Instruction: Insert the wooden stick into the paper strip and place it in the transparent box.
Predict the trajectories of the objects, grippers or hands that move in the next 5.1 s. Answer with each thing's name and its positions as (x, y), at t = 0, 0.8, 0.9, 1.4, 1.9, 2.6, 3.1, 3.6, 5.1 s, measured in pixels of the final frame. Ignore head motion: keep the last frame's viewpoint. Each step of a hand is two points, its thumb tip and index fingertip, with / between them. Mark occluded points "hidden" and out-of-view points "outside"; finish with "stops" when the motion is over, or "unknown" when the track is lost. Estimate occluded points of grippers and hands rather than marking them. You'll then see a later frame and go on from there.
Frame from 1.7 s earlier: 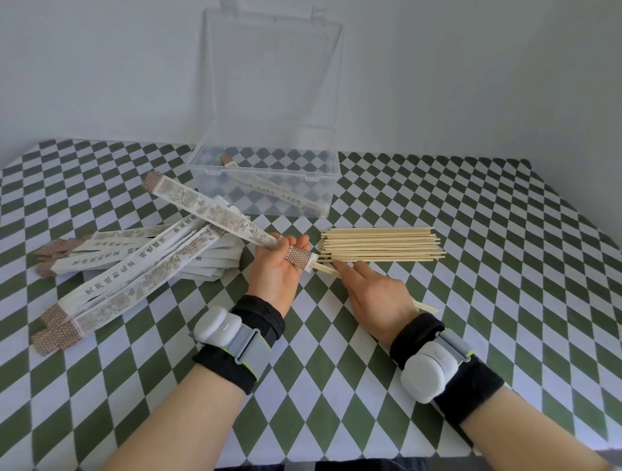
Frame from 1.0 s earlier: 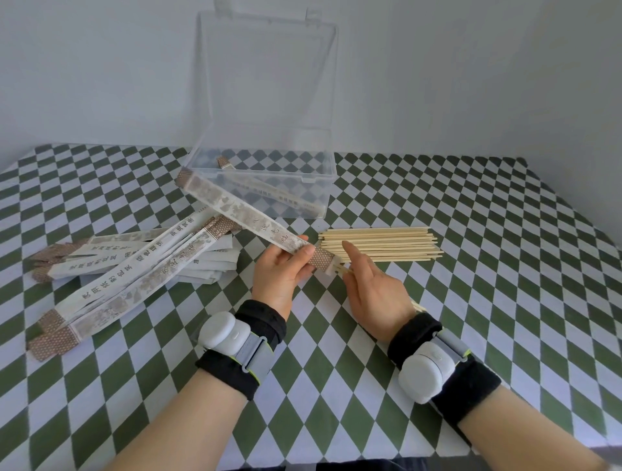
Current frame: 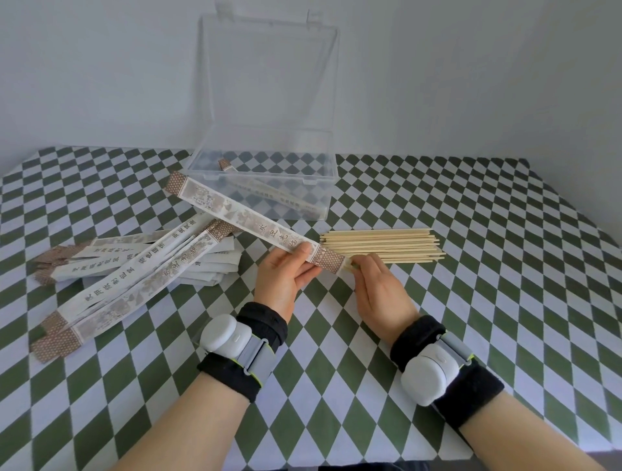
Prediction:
patterned paper chopstick sleeve: (257, 223) (261, 227) (267, 229) (278, 225) (277, 226) (281, 151) (270, 168) (273, 178) (273, 178)
patterned paper chopstick sleeve: (142, 289) (142, 289) (142, 289) (142, 289) (142, 289) (142, 289) (142, 289) (142, 289) (217, 224)
left hand: (307, 242)/(308, 232) (302, 237)/(308, 232) (304, 240)/(309, 235) (314, 243)/(320, 235) (316, 246)/(322, 239) (289, 230)/(300, 228) (283, 233)/(293, 233) (275, 233)/(286, 232) (275, 235)/(291, 219)
right hand: (355, 268)/(349, 266) (358, 265)/(351, 283) (352, 268)/(346, 283) (354, 275)/(341, 260) (352, 277)/(345, 275) (349, 194)/(348, 195) (314, 164)/(316, 168) (299, 142)/(303, 180) (333, 257)/(326, 257)

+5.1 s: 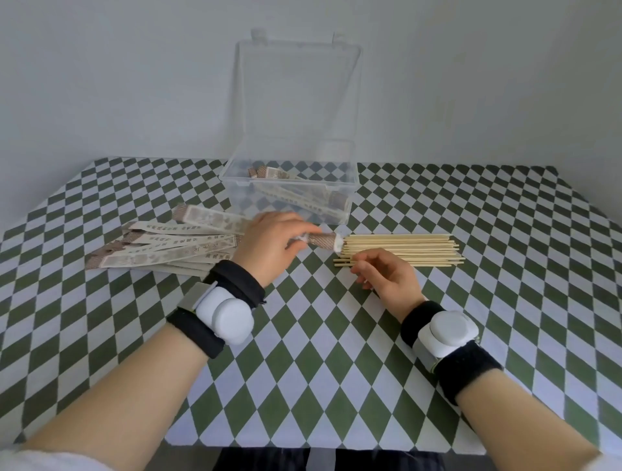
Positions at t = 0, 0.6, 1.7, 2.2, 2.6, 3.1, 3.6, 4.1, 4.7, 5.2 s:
patterned paper chopstick sleeve: (255, 226) (302, 213) (289, 231) (289, 232) (284, 235) (266, 242) (259, 246) (264, 242) (266, 245) (257, 239)
pair of wooden chopsticks: hidden hidden hidden hidden hidden (403, 264) (399, 268) (399, 279) (399, 287) (392, 277)
left hand: (304, 238)/(318, 224) (319, 248)/(306, 240) (340, 255)/(339, 247) (334, 251)/(333, 247) (329, 250)/(325, 250) (315, 248)/(311, 246) (307, 249)/(303, 247) (312, 249)/(307, 247) (311, 251)/(308, 248) (307, 249)/(301, 246)
right hand: (357, 259)/(351, 259) (375, 262)/(370, 255) (358, 277)/(358, 267) (354, 275)/(352, 278) (349, 277)/(351, 282) (399, 261)/(393, 259) (383, 263)/(378, 260) (380, 272)/(387, 272) (383, 275)/(388, 271) (379, 274)/(369, 262)

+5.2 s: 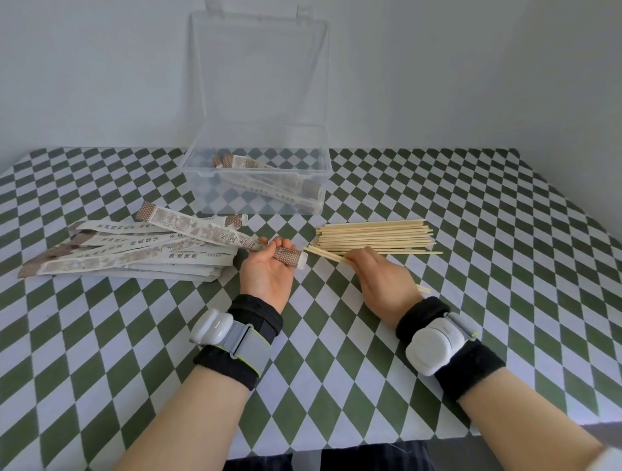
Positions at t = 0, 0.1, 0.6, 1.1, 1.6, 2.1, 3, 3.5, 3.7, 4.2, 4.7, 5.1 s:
patterned paper chopstick sleeve: (222, 235) (221, 240) (223, 242) (235, 225) (238, 228) (247, 227) (243, 232) (264, 231) (269, 231) (281, 228) (277, 229) (267, 229)
pair of wooden chopsticks: (365, 268) (364, 273) (369, 274) (369, 273) (361, 265) (351, 263) (341, 253) (350, 261) (352, 262) hidden hidden hidden
left hand: (278, 242)/(271, 240) (277, 242)/(270, 240) (277, 244)/(274, 241) (291, 241)/(286, 234) (304, 242)/(299, 234) (312, 245)/(310, 237) (292, 236)/(293, 231) (300, 238)/(303, 231) (300, 237)/(303, 231) (313, 241)/(318, 233) stops
right hand: (352, 265)/(342, 254) (350, 269)/(336, 253) (357, 285)/(345, 269) (356, 278)/(343, 260) (354, 261)/(353, 248) (350, 263)/(346, 260) (363, 254)/(359, 259) (357, 257)/(347, 265) (357, 265)/(345, 264) (354, 271)/(346, 264) (359, 261)/(353, 268) (341, 256)/(340, 257)

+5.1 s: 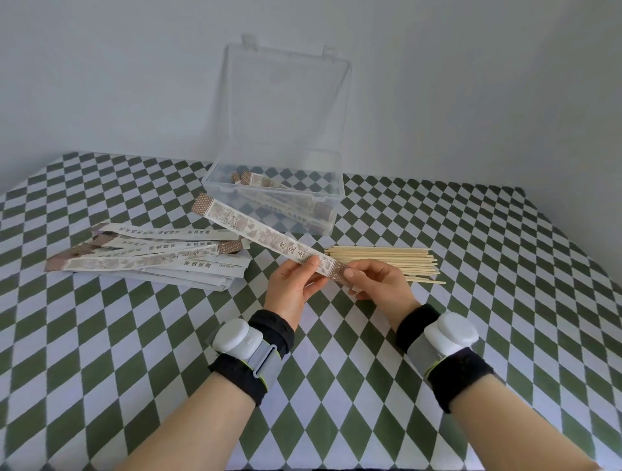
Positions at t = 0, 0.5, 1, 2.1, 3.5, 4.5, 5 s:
patterned paper chopstick sleeve: (273, 240) (288, 157) (279, 190) stops
patterned paper chopstick sleeve: (148, 260) (148, 260) (148, 260) (146, 257) (257, 228) (261, 233) (250, 242)
left hand: (315, 257)/(319, 248) (293, 247)/(306, 246) (286, 245)/(301, 245) (229, 252)/(224, 236) (295, 241)/(312, 236) (288, 240)/(302, 247) (274, 244)/(288, 250)
right hand: (343, 270)/(342, 271) (333, 171)/(337, 173) (325, 161)/(323, 185) (352, 260)/(339, 273) (343, 269)/(340, 261) (330, 277)/(333, 288) (338, 270)/(336, 274)

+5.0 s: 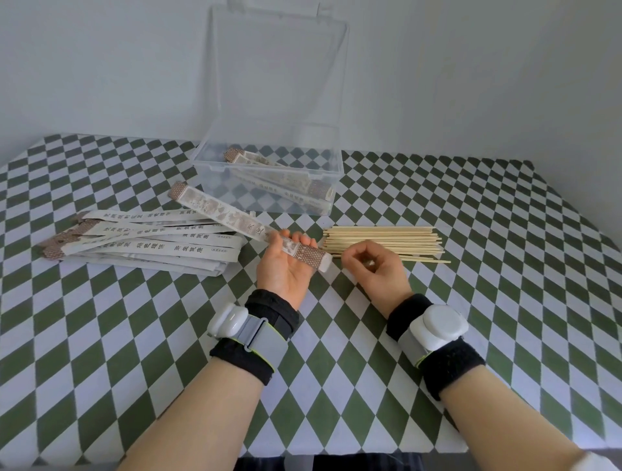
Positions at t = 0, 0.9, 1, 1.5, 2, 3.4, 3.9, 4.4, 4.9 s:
patterned paper chopstick sleeve: (250, 226) (229, 235) (226, 235) (232, 237) (230, 234) (247, 214) (274, 220) (270, 215) (276, 219)
pair of wooden chopsticks: (387, 257) (376, 266) (375, 266) (379, 274) (384, 269) (382, 281) (381, 278) (365, 265) (363, 264)
left hand: (276, 228)/(291, 234) (260, 234)/(272, 235) (259, 233)/(270, 236) (267, 235)/(275, 236) (271, 233)/(277, 235) (296, 231)/(299, 227) (329, 240)/(327, 231) (326, 237)/(322, 230) (314, 231)/(315, 222)
right hand: (343, 256)/(341, 259) (352, 258)/(350, 255) (347, 257)/(349, 255) (358, 263)/(364, 267) (365, 260)/(363, 257) (353, 269)/(351, 261) (360, 264)/(363, 263) (360, 261)/(359, 260) (371, 258)/(367, 263)

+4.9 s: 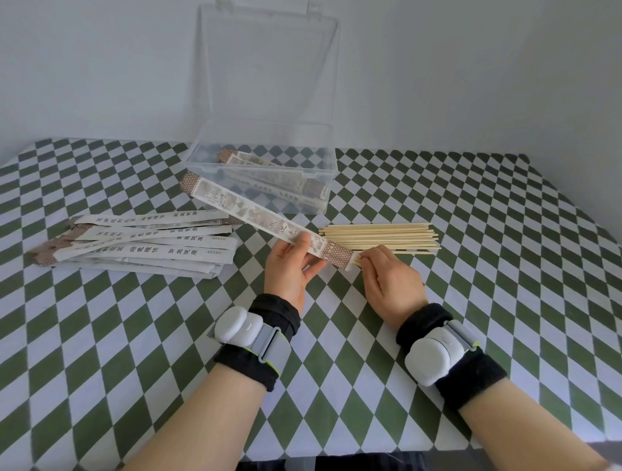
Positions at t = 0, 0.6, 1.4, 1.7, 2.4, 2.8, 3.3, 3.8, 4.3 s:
patterned paper chopstick sleeve: (267, 220) (271, 226) (281, 227) (279, 224) (279, 227) (273, 218) (272, 160) (265, 171) (265, 171)
left hand: (306, 232)/(307, 223) (304, 231)/(307, 225) (307, 230)/(312, 226) (309, 230)/(312, 225) (307, 233)/(310, 227) (313, 234)/(318, 227) (282, 232)/(299, 231) (278, 231)/(295, 231) (284, 226)/(295, 223)
right hand: (364, 257)/(360, 263) (364, 258)/(359, 263) (358, 264)/(355, 264) (358, 266)/(353, 264) (363, 256)/(352, 269) (336, 253)/(337, 252) (324, 154)/(325, 159) (301, 152)/(326, 159) (344, 210)/(329, 231)

